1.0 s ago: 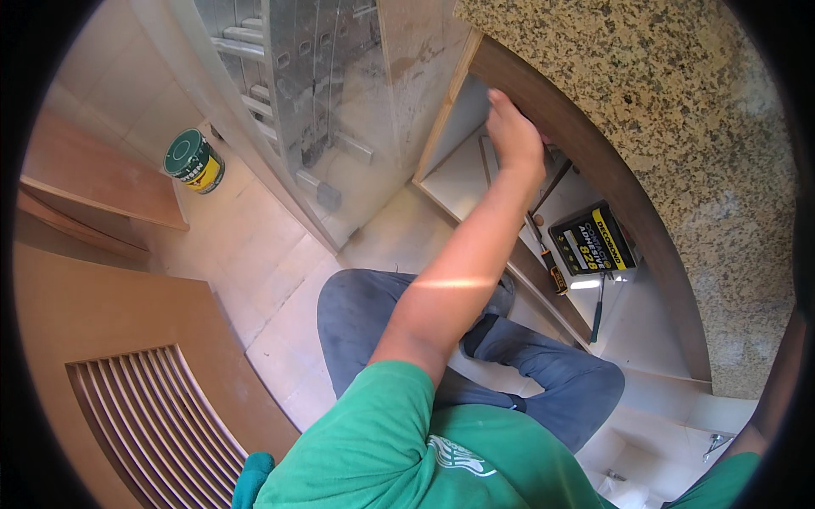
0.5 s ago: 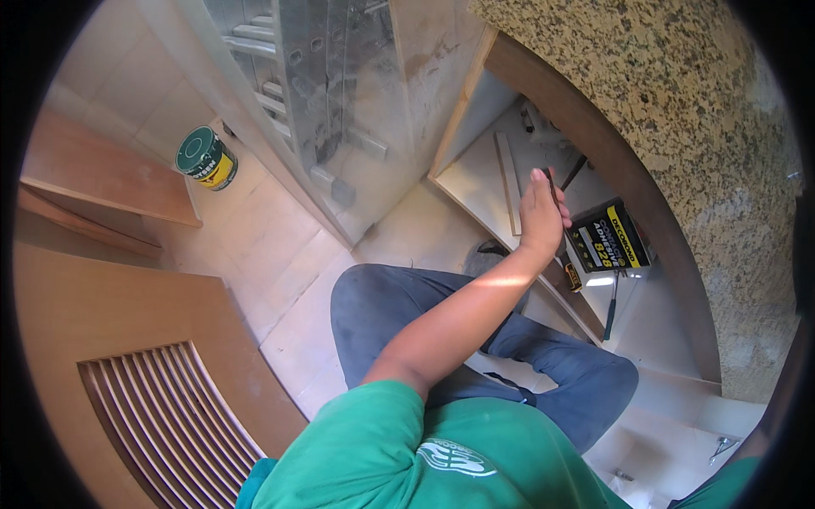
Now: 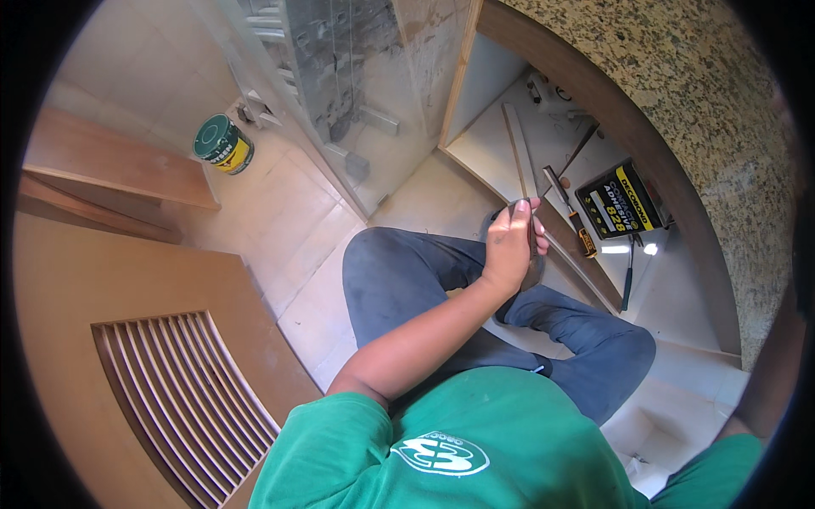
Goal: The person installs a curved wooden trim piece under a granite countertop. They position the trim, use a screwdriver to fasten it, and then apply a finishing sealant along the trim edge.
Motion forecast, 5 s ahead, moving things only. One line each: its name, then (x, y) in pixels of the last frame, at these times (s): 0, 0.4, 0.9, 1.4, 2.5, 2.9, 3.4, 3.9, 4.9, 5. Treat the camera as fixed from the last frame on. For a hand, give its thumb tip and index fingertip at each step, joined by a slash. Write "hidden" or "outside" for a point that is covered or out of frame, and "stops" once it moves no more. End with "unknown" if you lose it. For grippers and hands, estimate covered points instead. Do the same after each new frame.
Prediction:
small brown MaxSell block: (531, 230) (557, 263) (571, 293) (562, 283) (559, 228) (517, 184) (504, 179) (491, 174) stops
metal file with black and yellow handle: (570, 213) (570, 213) (570, 213) (570, 213) (570, 213) (570, 213) (570, 213) (571, 214) (589, 200) (594, 192)
left hand: (520, 200)/(538, 204) (551, 211)/(574, 222) (506, 79)/(513, 73) (496, 56)/(505, 44) (507, 75)/(518, 92) (505, 92)/(504, 81) (545, 112)/(543, 129) (383, 176)/(417, 172) (467, 74)/(491, 84) (467, 80)/(499, 91)
right hand: (748, 196)/(751, 174) (550, 300)/(547, 278) (569, 303)/(568, 301) (565, 300)/(564, 299) (560, 244)/(564, 243) (518, 202)/(527, 187) (503, 194)/(509, 173) (582, 251)/(593, 236) stops

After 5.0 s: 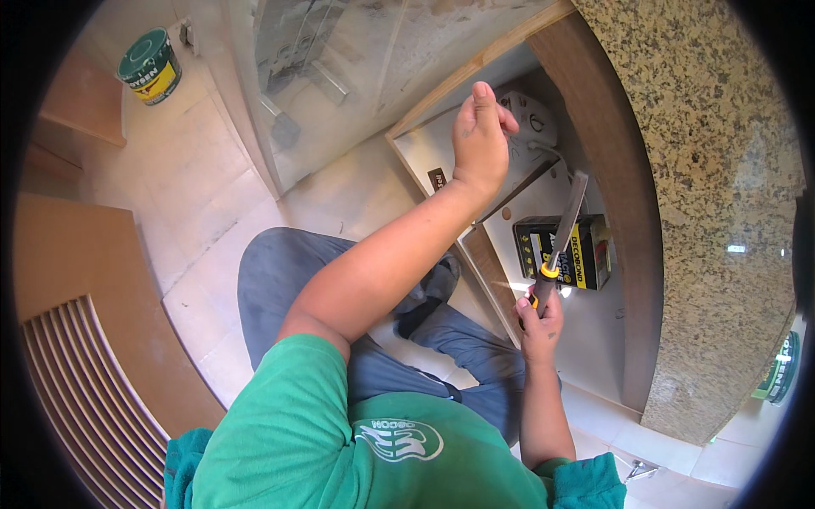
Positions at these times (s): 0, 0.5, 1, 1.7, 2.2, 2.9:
metal file with black and yellow handle: (556, 252) (562, 225) (559, 199) (557, 190) (568, 178) (566, 177)
left hand: (481, 86)/(505, 112) (583, 181)/(574, 149) (576, 204)/(550, 139) (568, 199)/(548, 129) (575, 188)/(552, 122) (574, 191)/(551, 123)
right hand: (521, 298)/(528, 290) (547, 283)/(540, 256) (549, 247)/(536, 242) (553, 236)/(531, 237) (570, 227)/(548, 232) (568, 227)/(543, 233)

